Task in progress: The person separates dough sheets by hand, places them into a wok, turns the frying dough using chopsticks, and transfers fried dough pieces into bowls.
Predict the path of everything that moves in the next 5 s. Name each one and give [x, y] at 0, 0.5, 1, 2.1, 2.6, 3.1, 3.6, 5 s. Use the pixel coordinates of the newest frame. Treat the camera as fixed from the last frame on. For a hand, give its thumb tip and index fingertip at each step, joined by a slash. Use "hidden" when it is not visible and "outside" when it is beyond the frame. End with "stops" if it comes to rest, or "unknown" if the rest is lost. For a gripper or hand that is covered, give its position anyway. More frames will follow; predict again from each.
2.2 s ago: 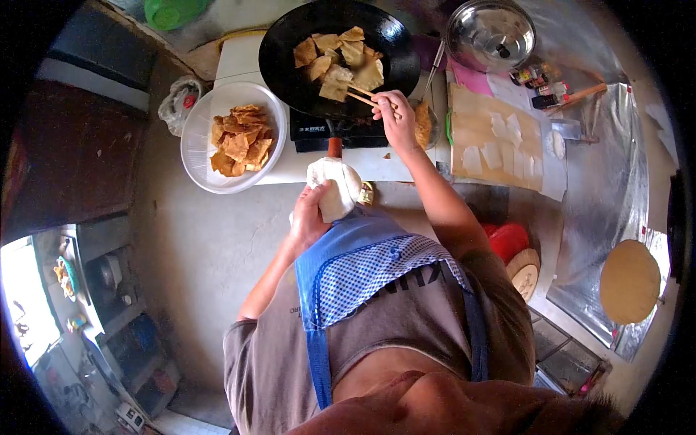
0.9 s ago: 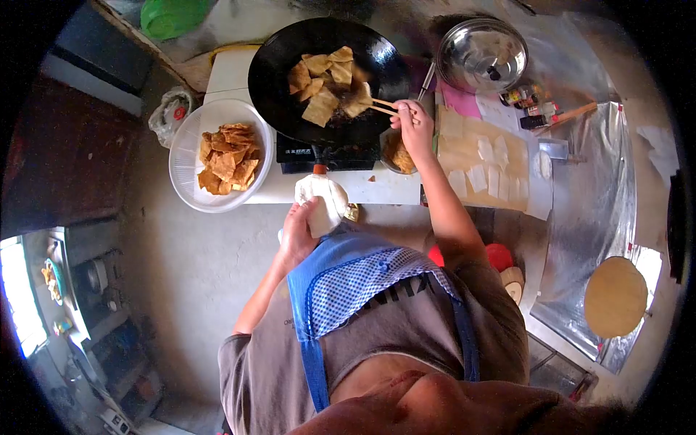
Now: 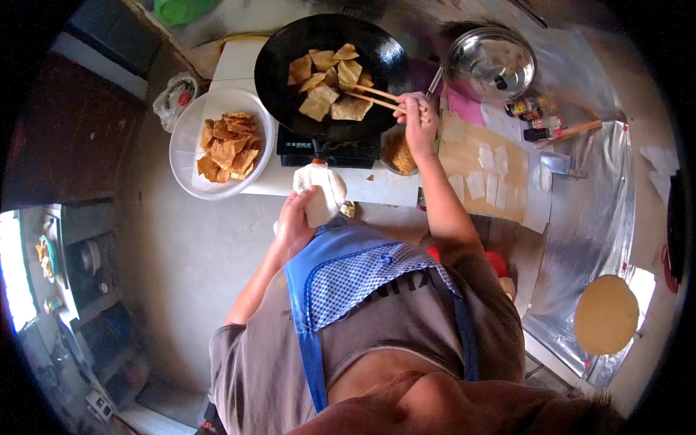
wooden chopsticks: [377, 97] [338, 81] [329, 78] [329, 82] [325, 79] [325, 71] [334, 64] [387, 88]
stack of raw white dough sheets: [321, 192] [311, 197] [304, 196] [305, 194] [304, 196] [306, 196] [306, 196] [317, 191]
browned fried dough piece: [312, 82] [310, 83] [293, 87] [293, 91] [288, 76] [291, 78] [295, 72] [297, 67]
left hand: [311, 188]/[317, 181] [302, 193]/[306, 182] [295, 192]/[300, 182] [296, 191]/[301, 181] [295, 193]/[300, 182] [298, 193]/[301, 184] [297, 192]/[301, 181] [308, 187]/[312, 181]
right hand: [410, 98]/[400, 100] [354, 78]/[351, 78] [354, 65]/[349, 72] [350, 69]/[344, 77] [345, 77]/[340, 78] [345, 66]/[341, 71] [361, 48]/[352, 56] [407, 89]/[402, 91]

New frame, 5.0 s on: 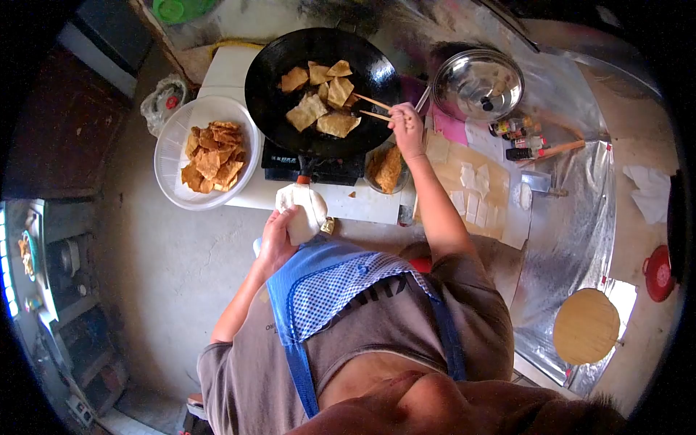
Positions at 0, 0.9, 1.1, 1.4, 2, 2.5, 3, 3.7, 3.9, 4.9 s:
wooden chopsticks: [377, 109] [356, 74] [326, 81] [318, 92] [318, 67] [386, 98] [405, 146] [420, 175] [423, 174] [382, 115]
stack of raw white dough sheets: [302, 210] [300, 209] [296, 211] [292, 212] [293, 210] [301, 217] [310, 227] [339, 217] [339, 217] [309, 200]
browned fried dough piece: [293, 79] [293, 79] [293, 79] [287, 85] [281, 75] [336, 77] [339, 126] [388, 168] stops
browned fried dough piece: hidden [316, 71] [289, 75] [291, 76] [289, 72] [342, 72] [355, 127] [392, 163] stops
left hand: [294, 206]/[298, 199] [291, 205]/[296, 198] [287, 208]/[292, 200] [284, 208]/[288, 199] [284, 207]/[288, 199] [293, 213]/[299, 206] [304, 222]/[310, 214] [334, 213]/[335, 200] [333, 215]/[330, 199] [302, 206]/[306, 188]
right hand: [397, 110]/[392, 112] [388, 76]/[380, 82] [338, 88]/[339, 85] [327, 105]/[326, 100] [342, 57]/[335, 65] [429, 106]/[421, 110] [443, 148]/[431, 151] [439, 176]/[434, 179] [439, 176]/[434, 175] [410, 113]/[403, 117]

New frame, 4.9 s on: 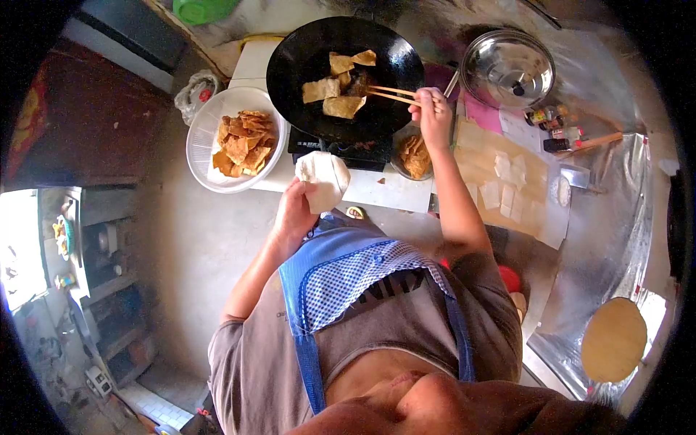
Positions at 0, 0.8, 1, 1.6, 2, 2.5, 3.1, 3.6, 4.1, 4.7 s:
wooden chopsticks: [396, 95] [382, 107] [377, 111] [409, 88] [424, 79] [441, 68] [389, 85] [408, 89] [371, 72] [398, 85]
stack of raw white dough sheets: [323, 179] [329, 135] [319, 133] [321, 139] [329, 154] [332, 179] [337, 185] [335, 183] stops
thin white dough sheet: hidden hidden hidden hidden [342, 88] [382, 99] [360, 118] [375, 108] [374, 99] [374, 92]
folded golden fried dough piece: [363, 81] [363, 81] [363, 81] [363, 81] [363, 81] [363, 81] [363, 81] [363, 81] [349, 74] [355, 76]
left hand: [315, 184]/[321, 168] [313, 143]/[321, 119] [304, 139]/[317, 117] [299, 133]/[318, 122] [318, 149]/[322, 141] [319, 175]/[326, 168] [324, 180]/[330, 171] [324, 178]/[330, 172] [321, 179]/[327, 171] [323, 184]/[324, 164]
right hand: [424, 92]/[417, 96] [374, 143]/[373, 138] [337, 165]/[331, 143] [330, 118]/[327, 115] [356, 70]/[350, 64] [388, 86]/[388, 84] [395, 76]/[396, 72] [425, 77]/[423, 85] [389, 63]/[386, 67] [413, 77]/[409, 82]

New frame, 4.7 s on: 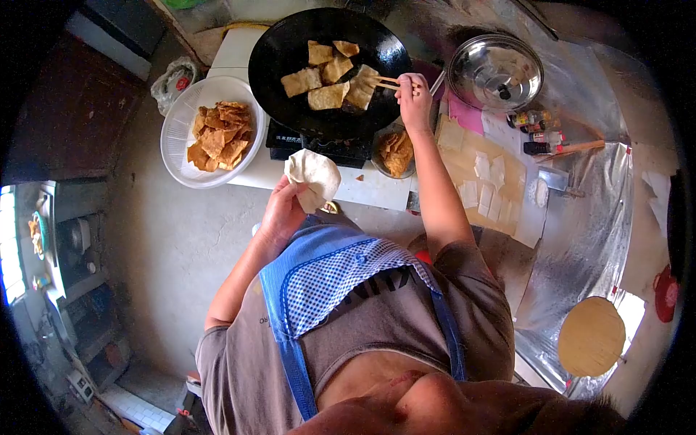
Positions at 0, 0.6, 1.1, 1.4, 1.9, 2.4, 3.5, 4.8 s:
wooden chopsticks: [388, 83] [398, 100] [401, 89] [408, 117] [382, 126] [372, 121] [331, 127] [323, 130]
stack of raw white dough sheets: [313, 178] [316, 181] [314, 184] [313, 180] [310, 162] [295, 153] [294, 144] [303, 147]
left hand: [305, 183]/[307, 162] [306, 187]/[310, 168] [304, 188]/[309, 170] [305, 189]/[308, 167] [300, 165]/[304, 150] [280, 149]/[299, 136] [294, 149]/[296, 129] [301, 152]/[306, 135]
right hand: [405, 76]/[399, 80] [424, 92]/[416, 97] [430, 93]/[419, 94] [446, 122]/[434, 124] [412, 134]/[406, 141] [315, 169]/[311, 149] [315, 136]/[309, 131] [306, 129]/[300, 123]

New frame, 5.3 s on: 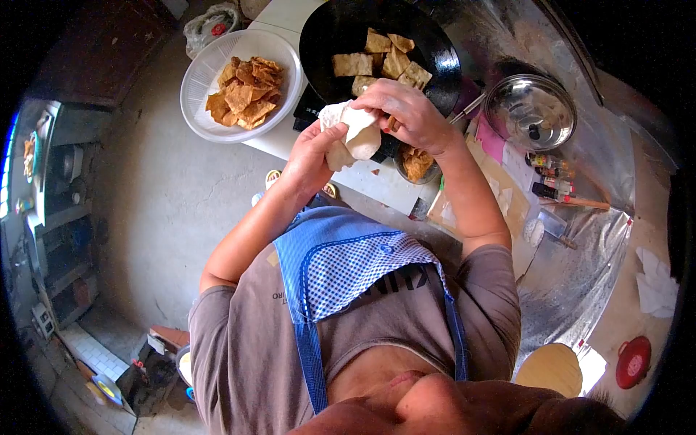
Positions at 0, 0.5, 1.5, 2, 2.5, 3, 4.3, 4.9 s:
wooden chopsticks: [391, 123] [432, 89] [410, 33] [420, 32] [443, 44] [448, 98] [434, 141] [448, 85]
stack of raw white dough sheets: [350, 134] [326, 122] [291, 103] [310, 139] [331, 154] [342, 164] [298, 220] [332, 217]
thin white dough sheet: [414, 77] [414, 77] [414, 77] [414, 77] [414, 77] [412, 95] [399, 105] [399, 100]
thin white dough sheet: [359, 117] [370, 95] [377, 51] [350, 37] stops
left hand: [342, 124]/[350, 115] [318, 113]/[324, 103] [280, 102]/[284, 90] [300, 137]/[306, 128] [322, 150]/[329, 141] [334, 159]/[341, 149] [288, 215]/[296, 204] [323, 212]/[329, 197]
right hand: [372, 113]/[364, 103] [404, 80]/[398, 70] [390, 34]/[392, 26] [351, 17]/[353, 11] [458, 40]/[451, 45] [465, 93]/[455, 95] [469, 158]/[454, 153] [462, 92]/[454, 90]

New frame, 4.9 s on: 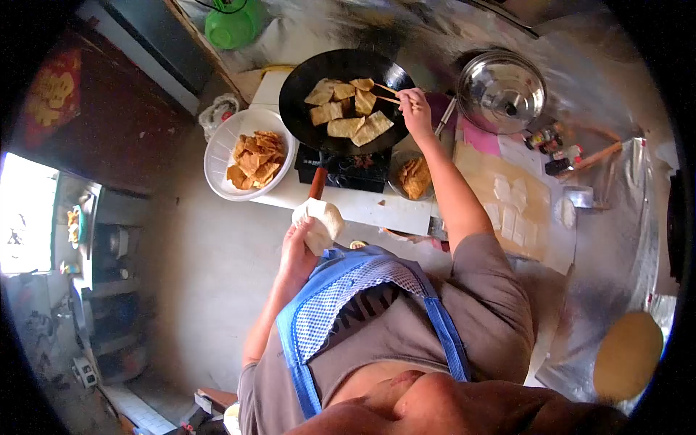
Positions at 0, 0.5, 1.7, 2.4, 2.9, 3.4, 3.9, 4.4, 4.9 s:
wooden chopsticks: [390, 95] [407, 86] [404, 87] [406, 93] [369, 91] [386, 77] [382, 95] [371, 84] [358, 90]
stack of raw white dough sheets: [320, 224] [348, 216] [341, 201] [346, 202] [340, 207] [334, 206] stops
rectangular blistered fried dough piece: [326, 113] [326, 113] [326, 113] [326, 113] [326, 113] [326, 113] [326, 113] [325, 102] [312, 102]
small fried dough piece: [362, 84] [371, 85] [384, 87] [387, 101] [385, 100] [383, 99] [383, 99] hidden hidden
folded golden fried dough piece: [365, 102] [365, 102] [380, 82] [381, 90] [381, 88] [381, 84] [381, 84] [381, 84] hidden
square golden fried dough piece: [344, 91] [344, 91] [344, 91] [344, 91] [351, 89] [359, 84] stops
left hand: [309, 219]/[316, 210] [342, 210]/[341, 202] [334, 194]/[338, 188] [339, 193]/[340, 188] [331, 200]/[335, 193] [326, 199]/[330, 194] stops
right hand: [403, 94]/[398, 96] [425, 79]/[417, 85] [418, 88]/[413, 91] [419, 86]/[413, 90] [371, 96]/[370, 95] [415, 69]/[406, 74] [402, 82]/[398, 89] [390, 69]/[382, 77] [374, 72]/[369, 83]

